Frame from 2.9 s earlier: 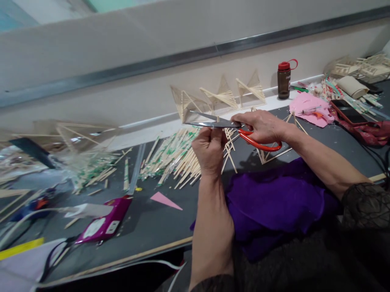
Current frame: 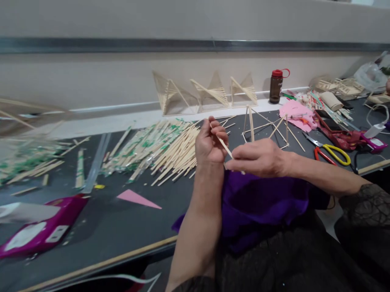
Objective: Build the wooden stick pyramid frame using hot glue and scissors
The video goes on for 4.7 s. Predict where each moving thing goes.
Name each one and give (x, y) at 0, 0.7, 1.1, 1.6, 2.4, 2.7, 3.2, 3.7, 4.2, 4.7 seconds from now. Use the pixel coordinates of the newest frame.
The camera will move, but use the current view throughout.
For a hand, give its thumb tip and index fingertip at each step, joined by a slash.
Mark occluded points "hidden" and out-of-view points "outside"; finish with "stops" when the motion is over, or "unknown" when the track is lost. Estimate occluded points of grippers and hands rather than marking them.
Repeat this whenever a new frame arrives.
wooden stick: (226, 148) (271, 136) (274, 140) (275, 142) (268, 134) (269, 135) (260, 134) (266, 134) (263, 128) (256, 123)
left hand: (209, 114)/(211, 118) (272, 148)/(274, 144) (275, 150)/(277, 149) (274, 155)/(276, 159) (272, 143)/(273, 146) (273, 145)/(274, 147) (266, 140)/(267, 144) (268, 143)/(269, 142) (267, 141)/(267, 146) (262, 133)/(263, 135)
right hand: (233, 168)/(226, 169) (266, 112)/(266, 120) (280, 110)/(274, 119) (286, 108)/(277, 121) (272, 102)/(271, 113) (272, 104)/(271, 112) (263, 101)/(258, 110) (269, 102)/(267, 108) (262, 120)/(266, 125) (279, 129)/(280, 129)

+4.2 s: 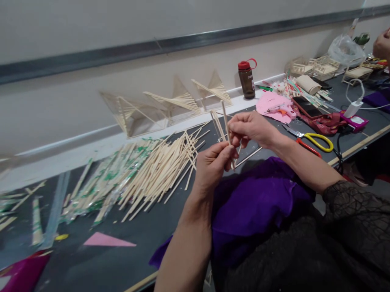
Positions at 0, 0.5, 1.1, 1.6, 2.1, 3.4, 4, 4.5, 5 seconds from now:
wooden stick: (228, 135) (217, 131) (222, 130) (228, 140) (229, 144) (210, 118) (217, 124) (219, 129) (220, 130)
left hand: (236, 147)/(239, 152) (226, 141)/(231, 142) (233, 143)/(235, 144) (232, 146)/(236, 154) (229, 147)/(232, 156) (228, 158)/(228, 148) (234, 162)/(235, 154) stops
right hand: (225, 126)/(230, 130) (248, 132)/(249, 131) (219, 130)/(222, 129) (217, 131)/(223, 136) (214, 136)/(222, 137) (208, 116)/(203, 115) (217, 123)/(214, 124) (217, 126)/(215, 126) (217, 127)/(217, 127)

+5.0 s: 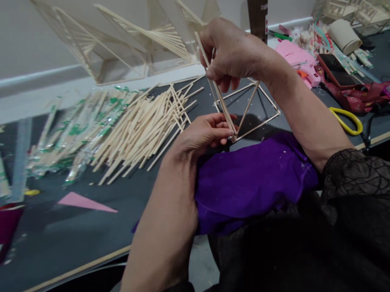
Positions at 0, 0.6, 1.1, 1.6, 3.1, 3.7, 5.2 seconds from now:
wooden stick: (215, 83) (217, 85) (220, 95) (223, 99) stops
right hand: (211, 77)/(211, 75) (212, 79)/(211, 80) (216, 75)/(220, 83) (220, 69)/(221, 80) (222, 67)/(216, 74) (223, 68)/(218, 76) (224, 70)/(217, 77)

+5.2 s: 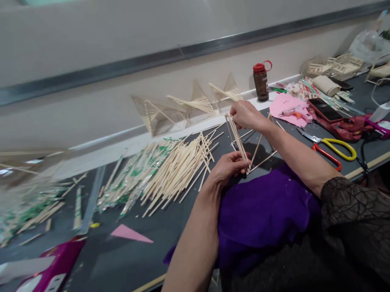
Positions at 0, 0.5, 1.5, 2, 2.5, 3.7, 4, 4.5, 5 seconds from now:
wooden stick: (239, 141) (239, 142) (238, 142) (237, 142) (238, 141) (234, 129) (222, 101) (226, 104) (249, 107)
left hand: (253, 163)/(250, 158) (253, 163)/(250, 158) (220, 134)/(216, 127) (229, 121)/(226, 115) (229, 118)/(227, 115) (226, 121)/(220, 112) (213, 111)/(206, 100) (228, 114)/(229, 110) (252, 115)/(251, 111)
right hand: (239, 122)/(235, 127) (236, 120)/(234, 124) (230, 119)/(229, 120) (226, 118)/(227, 120) (227, 117)/(227, 119) (236, 101)/(234, 110) (228, 76)/(227, 83) (229, 84)/(226, 96) (256, 83)/(249, 88)

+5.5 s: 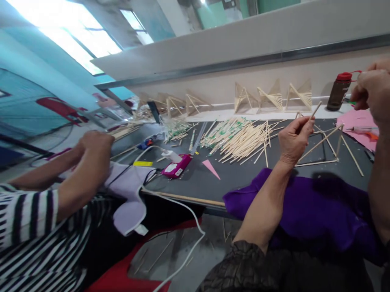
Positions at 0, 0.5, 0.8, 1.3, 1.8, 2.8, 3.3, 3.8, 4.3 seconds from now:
wooden stick: (311, 117) (310, 119) (312, 122) (300, 117) (301, 118) (302, 117) (303, 117) (297, 115) (292, 114)
pink hot glue gun: (364, 132) (364, 132) hidden hidden hidden (368, 131) outside (325, 61) (322, 79)
left hand: (313, 120)/(314, 118) (314, 124)/(316, 121) (315, 124)/(316, 123) (304, 118)/(305, 117) (306, 119)/(306, 119) (305, 119)/(306, 119) (307, 120)/(307, 119) (303, 116)/(301, 117) (299, 114)/(296, 117)
right hand: (359, 84)/(350, 91) (346, 83)/(335, 79) (340, 85)/(333, 89) (343, 71)/(341, 95) (345, 69)/(341, 91) (372, 144)/(378, 137) (384, 91)/(386, 88) (313, 76)/(320, 71) (330, 80)/(322, 87)

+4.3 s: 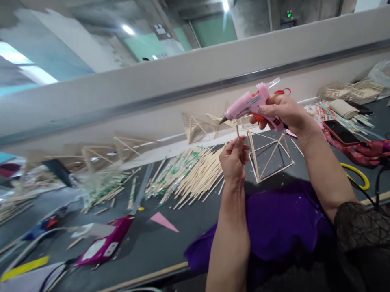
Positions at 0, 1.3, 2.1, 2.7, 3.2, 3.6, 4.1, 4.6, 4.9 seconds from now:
wooden stick: (238, 138) (234, 147) (236, 148) (236, 147) (236, 147) (236, 147) (237, 147) (236, 151) (234, 147)
pink hot glue gun: (253, 104) (253, 103) (254, 104) (254, 103) (254, 104) (254, 104) (254, 105) (255, 104) (260, 99)
left hand: (243, 137)/(244, 138) (230, 138)/(237, 138) (230, 135)/(237, 137) (231, 136)/(238, 137) (231, 134)/(239, 137) (232, 134)/(239, 138) (231, 135)/(238, 137) (226, 135)/(232, 138) (224, 135)/(231, 137)
right hand: (253, 108)/(252, 112) (254, 103)/(261, 114) (254, 104)/(260, 114) (254, 102)/(262, 113) (254, 104)/(261, 114) (253, 105)/(261, 116) (253, 104)/(261, 116) (254, 104)/(260, 113) (257, 100)/(263, 112)

